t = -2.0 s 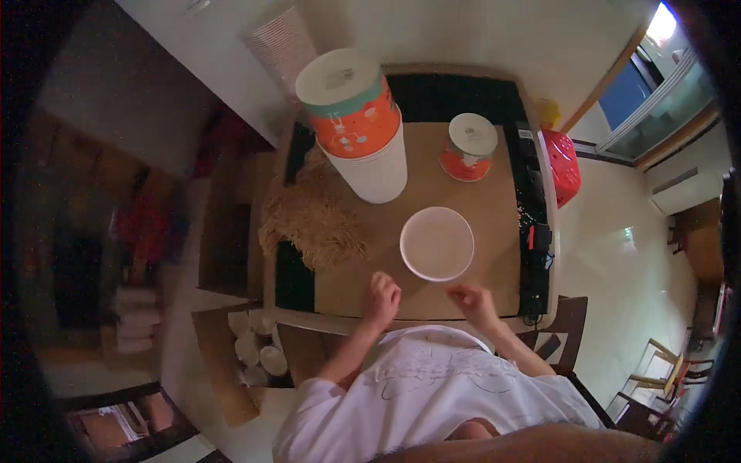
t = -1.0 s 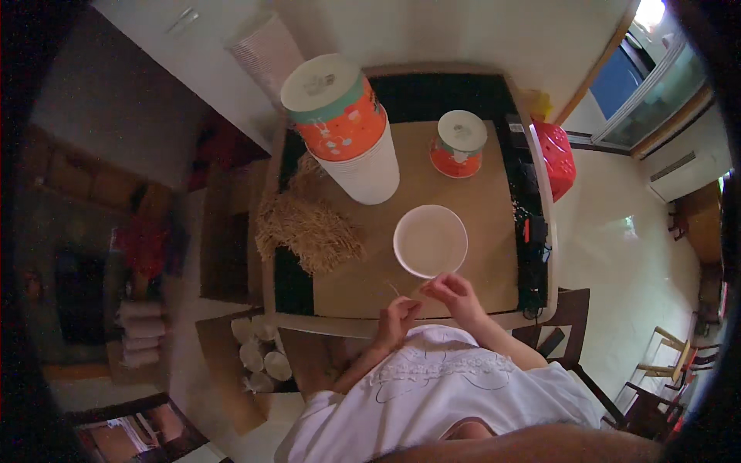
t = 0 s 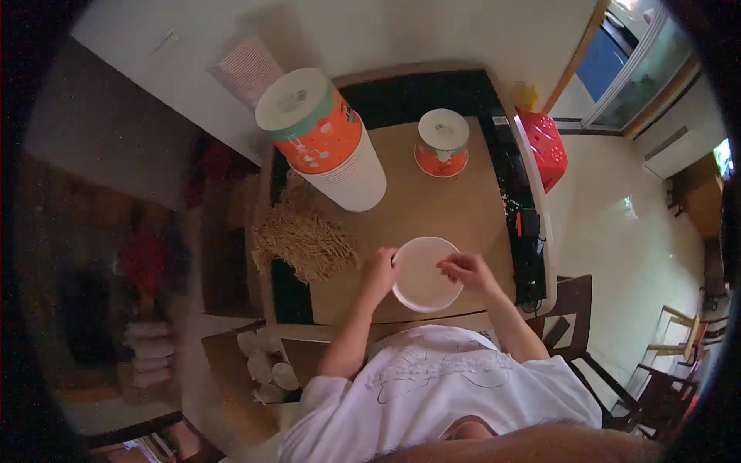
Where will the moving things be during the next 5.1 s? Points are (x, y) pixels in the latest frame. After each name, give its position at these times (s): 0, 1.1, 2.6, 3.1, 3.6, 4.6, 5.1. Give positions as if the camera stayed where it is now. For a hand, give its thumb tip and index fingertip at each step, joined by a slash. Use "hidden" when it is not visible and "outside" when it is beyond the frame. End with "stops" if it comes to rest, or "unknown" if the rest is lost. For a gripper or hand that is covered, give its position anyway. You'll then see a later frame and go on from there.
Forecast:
paper bucket with white interior: (427, 274) (427, 288) (433, 281) (434, 287) (435, 299) stops
piece of brown twine: (441, 267) (402, 270) (394, 285) (402, 264) (414, 261) (417, 259) (410, 267)
left hand: (398, 264)/(398, 255) (389, 274)/(397, 264) (396, 268)/(397, 268) (399, 266)/(401, 261) (420, 262)/(418, 260) (416, 262)/(413, 264) (403, 273)/(400, 271)
right hand: (446, 264)/(440, 268) (403, 272)/(400, 273) (405, 316)/(397, 310) (407, 261)/(412, 259) (416, 256)/(418, 256) (419, 253)/(424, 257) (418, 259)/(418, 258)

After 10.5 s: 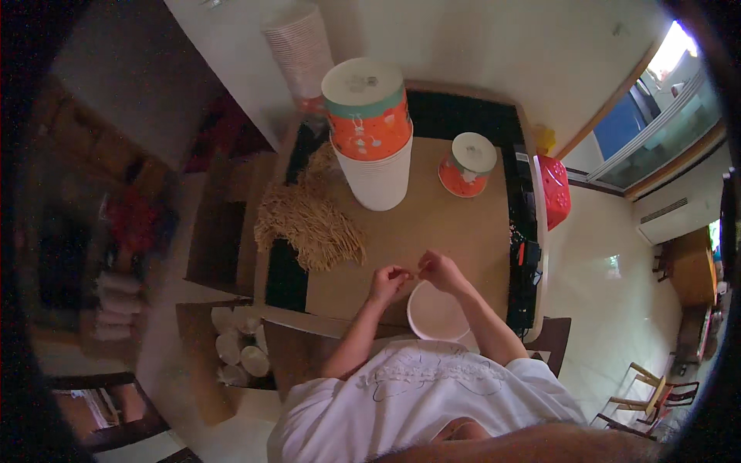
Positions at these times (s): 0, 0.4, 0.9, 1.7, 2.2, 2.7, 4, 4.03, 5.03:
piece of brown twine: (417, 274) (419, 272) (420, 273) (416, 270) (416, 269) (415, 271) (423, 258) (423, 258) (424, 264)
left hand: (407, 275)/(407, 272) (416, 275)/(417, 269) (419, 277)/(417, 275) (411, 271)/(414, 269) (410, 267)/(412, 268) (410, 267)/(411, 269) (417, 256)/(418, 257) (418, 256)/(418, 256) (408, 257)/(407, 255)
right hand: (420, 273)/(423, 265) (423, 274)/(425, 267) (423, 275)/(426, 269) (420, 273)/(424, 272) (422, 271)/(422, 270) (419, 271)/(423, 270) (427, 262)/(426, 265) (427, 260)/(427, 264) (435, 271)/(435, 274)

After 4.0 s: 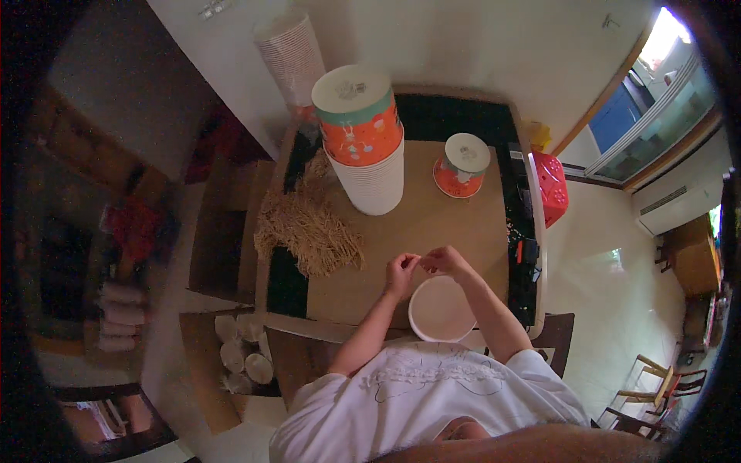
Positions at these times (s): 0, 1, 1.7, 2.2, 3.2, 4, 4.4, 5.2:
paper bucket with white interior: (443, 308) (430, 310) (430, 311) (430, 311) (428, 308) (413, 298) stops
piece of brown twine: (421, 259) (423, 266) (428, 269) (429, 270) (427, 266) (448, 304) (438, 314) (411, 296)
left hand: (416, 257)/(417, 258) (407, 259)/(406, 257) (426, 267)/(426, 265) (424, 269)/(422, 267) (409, 259)/(409, 259) (448, 323)/(448, 319) (435, 352)/(436, 351) (407, 299)/(409, 292)
right hand: (425, 262)/(425, 266) (434, 272)/(433, 276) (431, 269)/(430, 274) (432, 267)/(432, 274) (446, 281)/(445, 275) (457, 295)/(449, 304) (437, 269)/(429, 276) (415, 295)/(413, 303)

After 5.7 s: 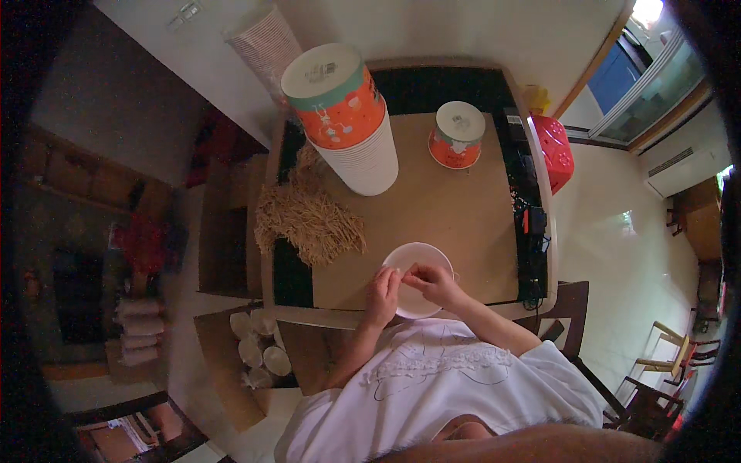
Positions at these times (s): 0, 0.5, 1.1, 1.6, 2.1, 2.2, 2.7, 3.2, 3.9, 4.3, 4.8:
paper bucket with white interior: (418, 280) (418, 280) (417, 280) (422, 280) (430, 277) (431, 277) (436, 274) (454, 268) stops
piece of brown twine: (402, 277) (397, 274) (387, 279) (390, 277) (398, 274) (398, 274) (448, 268) (419, 272) (411, 261) stops
left hand: (396, 274)/(397, 277) (393, 277)/(391, 279) (374, 285)/(375, 275) (379, 283)/(380, 277) (385, 279)/(383, 273) (387, 278)/(385, 270) (395, 275)/(393, 274) (406, 262)/(413, 259) (402, 250)/(400, 232) (400, 260)/(402, 250) (410, 259)/(406, 271)
right hand: (406, 279)/(407, 282) (403, 276)/(404, 277) (393, 282)/(393, 279) (390, 280)/(393, 278) (399, 278)/(401, 276) (400, 278)/(402, 275) (403, 285)/(402, 277) (406, 297)/(396, 288) (410, 267)/(409, 262) (423, 265)/(421, 270) (421, 269)/(422, 268)

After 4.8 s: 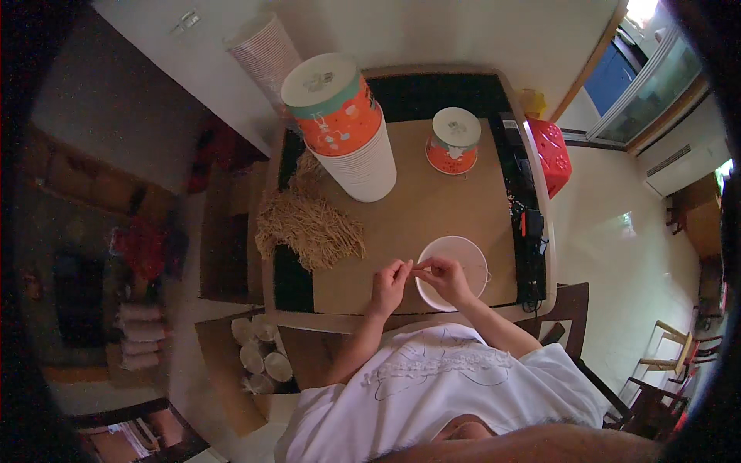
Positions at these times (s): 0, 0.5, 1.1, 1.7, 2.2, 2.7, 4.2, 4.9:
paper bucket with white interior: (452, 273) (452, 273) (451, 274) (451, 274) (453, 274) (448, 287) (439, 293) (438, 293)
piece of brown twine: (413, 269) (417, 270) (422, 265) (421, 265) (412, 277) (419, 253) stops
left hand: (408, 263)/(404, 275) (412, 270)/(409, 271) (408, 271)/(410, 260) (411, 271)/(413, 262) (409, 261)/(412, 261) (416, 249)/(419, 252) (416, 256)/(420, 257) (411, 255)/(415, 256)
right hand: (419, 273)/(420, 271) (421, 272)/(422, 272) (425, 268)/(427, 268) (423, 267)/(425, 268) (407, 301)/(402, 292) (419, 252)/(428, 251) (426, 256)/(425, 256) (424, 259)/(423, 257)

